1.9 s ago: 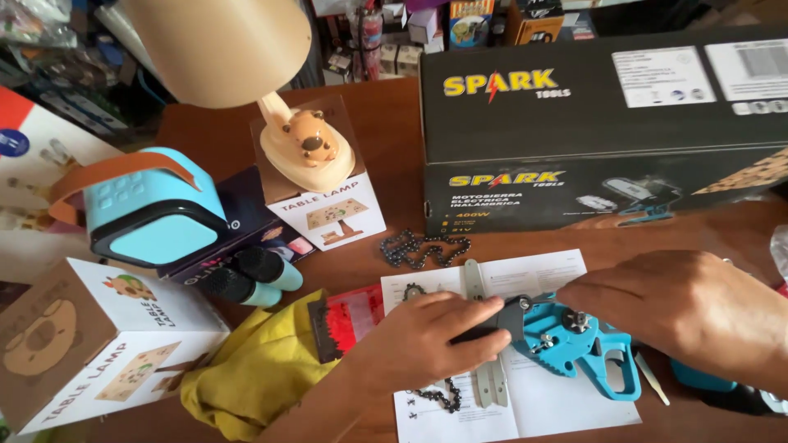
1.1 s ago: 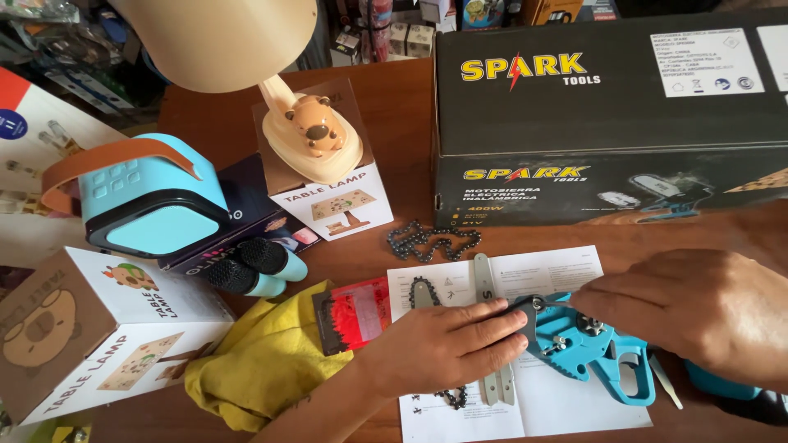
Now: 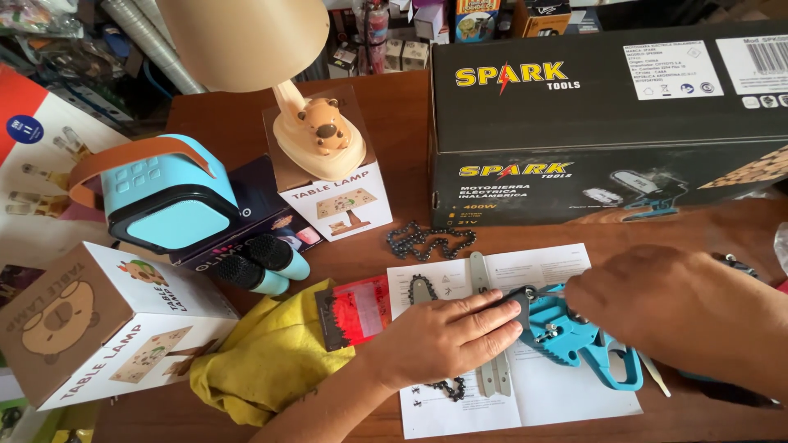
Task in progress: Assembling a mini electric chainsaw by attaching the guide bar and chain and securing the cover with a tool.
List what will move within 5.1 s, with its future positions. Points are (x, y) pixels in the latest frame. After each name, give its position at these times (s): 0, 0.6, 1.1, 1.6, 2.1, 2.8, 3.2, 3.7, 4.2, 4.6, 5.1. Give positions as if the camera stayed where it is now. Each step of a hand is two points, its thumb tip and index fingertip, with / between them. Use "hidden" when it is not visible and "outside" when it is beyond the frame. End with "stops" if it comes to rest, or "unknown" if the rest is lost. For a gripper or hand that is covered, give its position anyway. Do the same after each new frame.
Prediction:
small metal screwdriver: (554, 290) (552, 290) (560, 288) (544, 288) (554, 290) (592, 249) (606, 280) (553, 293) (542, 282) stops
right hand: (626, 299)/(612, 314) (646, 311)/(605, 315) (641, 288)/(630, 310) (620, 289)/(597, 308) (574, 292)/(612, 303) (611, 243)/(626, 249) (623, 258)/(603, 217) (579, 306)/(560, 283) (593, 285)/(563, 281) (592, 287)/(559, 283) (588, 289)/(554, 281)

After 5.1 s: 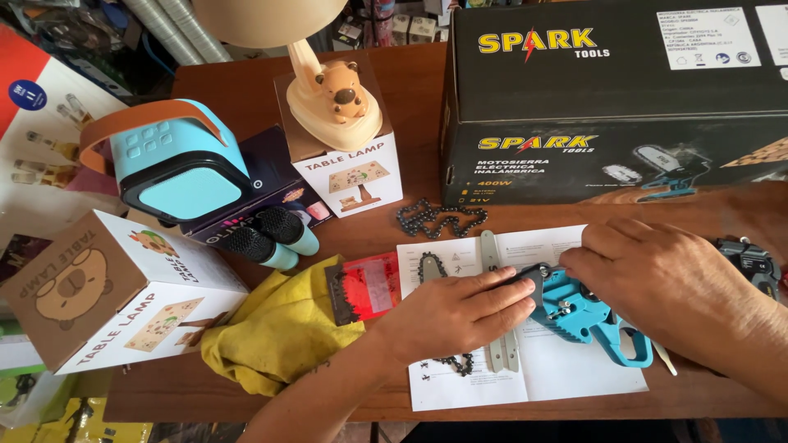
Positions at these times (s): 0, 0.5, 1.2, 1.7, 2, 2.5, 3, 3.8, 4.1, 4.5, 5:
teal mini chainsaw with black guard: (587, 313) (581, 313) (583, 318) (588, 319) (570, 322) (573, 321) (575, 321) (592, 318) (596, 320) (600, 315) (645, 320)
left hand: (513, 306)/(527, 303) (524, 317)/(508, 264) (520, 313)/(510, 270) (518, 316)/(509, 272) (517, 314)/(507, 272) (519, 314)/(507, 274) (518, 312)/(508, 272) (521, 313)/(510, 272) (513, 316)/(512, 272) (517, 313)/(515, 267) (544, 325)/(538, 275)
right hand: (607, 274)/(573, 265) (639, 286)/(609, 282) (595, 260)/(587, 257) (590, 262)/(588, 264) (622, 277)/(593, 281) (605, 277)/(600, 296) (587, 260)/(586, 268) (594, 252)/(587, 245) (588, 229)/(558, 246) (587, 219)/(601, 228) (711, 339)/(698, 311)

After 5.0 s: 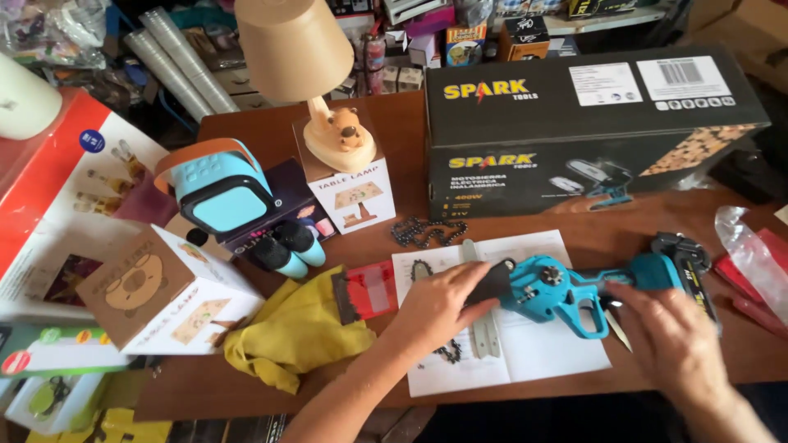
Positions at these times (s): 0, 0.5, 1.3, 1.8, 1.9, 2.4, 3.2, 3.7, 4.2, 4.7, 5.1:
teal mini chainsaw with black guard: (569, 289) (592, 305) (586, 299) (592, 302) (600, 310) (593, 301) (561, 292) (554, 289) (552, 289) (551, 294) (556, 308)
small metal screwdriver: hidden (613, 328) (705, 300) (722, 301) (737, 305) hidden hidden hidden hidden hidden hidden
left hand: (497, 301)/(490, 263) (464, 317)/(462, 297) (453, 311)/(454, 294) (451, 314)/(449, 294) (457, 320)/(443, 290) (541, 349)/(480, 298) (521, 294)/(502, 251) (520, 294)/(497, 270) (521, 293)/(496, 270) (518, 293)/(503, 273) (521, 291)/(503, 276)
right hand: (625, 305)/(612, 284) (617, 339)/(599, 317) (680, 313)/(710, 294) (708, 316)/(721, 295) (734, 320)/(722, 295) (723, 291)/(713, 271) (562, 245)/(550, 257) (538, 257)/(553, 259) (545, 254)/(562, 262) (559, 252)/(543, 264) (549, 268)/(553, 275)

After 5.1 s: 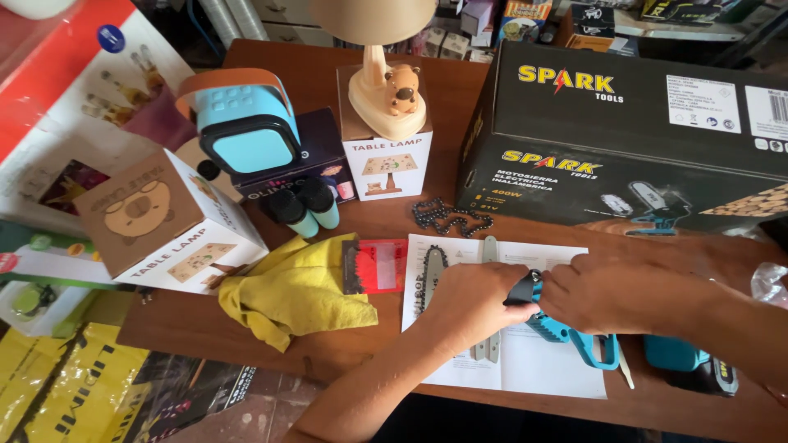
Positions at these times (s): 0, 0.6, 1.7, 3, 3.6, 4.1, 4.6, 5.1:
teal mini chainsaw with black guard: (566, 331) (599, 321) (629, 337) (678, 345) (714, 383) (673, 354) (664, 327) (666, 328)
small metal screwdriver: hidden (595, 243) hidden (669, 357) (683, 440) (669, 328) (669, 320) (681, 320)
left hand: (534, 304)/(518, 284) (546, 314)/(530, 266) (593, 350)/(565, 313) (665, 350)/(707, 267) outside (675, 340)/(670, 296) (672, 325)/(673, 292) (686, 327)/(687, 289)
right hand: (567, 286)/(569, 294) (613, 274)/(593, 260) (700, 382)/outside (623, 367)/(672, 332) outside (652, 365)/outside (609, 338)/(704, 249) (612, 333)/(697, 258)

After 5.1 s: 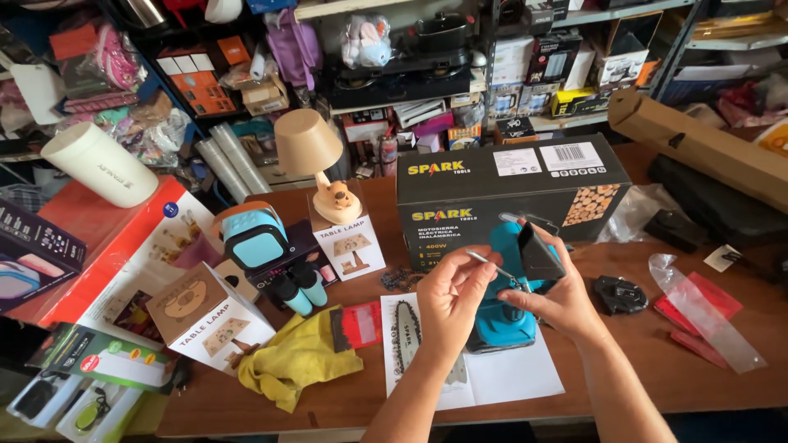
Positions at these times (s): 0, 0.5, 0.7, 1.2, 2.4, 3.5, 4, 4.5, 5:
teal mini chainsaw with black guard: (511, 283) (515, 285) (514, 284) (516, 283) (512, 267) (519, 267) stops
small metal screwdriver: (490, 265) (497, 270) (491, 269) (488, 272) (479, 279) (505, 280) (510, 282) stops
left hand: (491, 267)/(487, 247) (503, 271)/(498, 261) (502, 271)/(491, 265) (508, 271)/(487, 269) (506, 275)/(484, 280) (515, 282)/(479, 312) (512, 280)/(500, 292) (503, 285)/(510, 282) (507, 288)/(508, 290)
right hand: (494, 302)/(519, 240) (501, 303)/(527, 245) (503, 303)/(527, 246) (506, 302)/(528, 242) (521, 287)/(533, 293) (522, 312)/(528, 294) (526, 314)/(532, 303) stops

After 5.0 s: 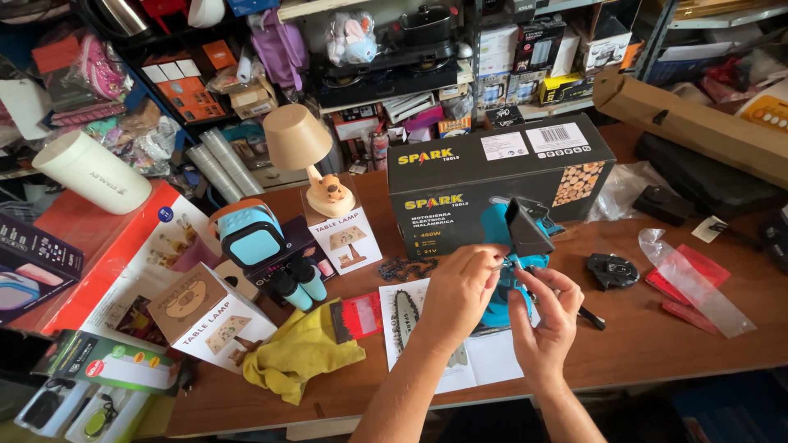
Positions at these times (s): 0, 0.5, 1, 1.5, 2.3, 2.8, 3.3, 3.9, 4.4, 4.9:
small metal screwdriver: (501, 262) (495, 260) (494, 257) (483, 248) (486, 245) (488, 241) (482, 244) (487, 242) (492, 240) (444, 234)
left hand: (496, 264)/(497, 265) (498, 260)/(491, 265) (511, 263)/(498, 258) (499, 257)/(474, 276) (504, 255)/(475, 274) (508, 260)/(477, 272) (499, 255)/(475, 268) (492, 257)/(477, 265) (498, 257)/(481, 263) (454, 258)/(445, 260)

